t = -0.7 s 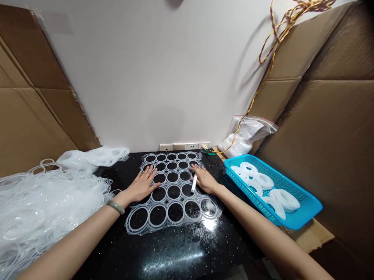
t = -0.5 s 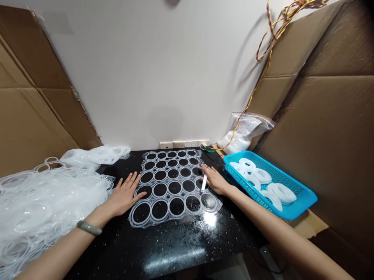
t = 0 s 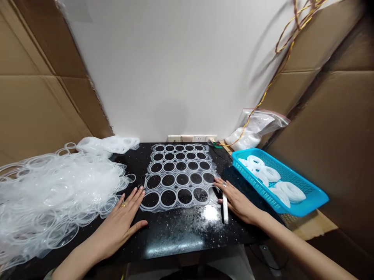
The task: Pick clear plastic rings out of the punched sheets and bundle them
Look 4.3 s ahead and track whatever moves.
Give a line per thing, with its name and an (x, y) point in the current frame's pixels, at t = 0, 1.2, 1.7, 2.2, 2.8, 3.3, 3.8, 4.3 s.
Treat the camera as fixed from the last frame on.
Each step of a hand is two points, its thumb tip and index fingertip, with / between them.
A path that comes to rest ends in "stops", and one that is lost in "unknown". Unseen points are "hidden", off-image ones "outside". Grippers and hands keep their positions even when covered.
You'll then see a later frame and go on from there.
white pen-shaped picking tool: (225, 208) (162, 192) (164, 213) (167, 151) (165, 171) (168, 152) (165, 160) (164, 162)
left hand: (146, 221)/(148, 193) (151, 241)/(157, 220) (151, 241)/(156, 221) (149, 243)/(156, 221) (152, 211)/(157, 197) (157, 188)/(160, 178) stops
right hand: (219, 198)/(213, 184) (149, 204)/(151, 209) (149, 212)/(145, 212) (155, 150)/(152, 151) (151, 181)/(153, 184) (155, 157)/(157, 159) (153, 167)/(156, 170) (152, 169)/(154, 172)

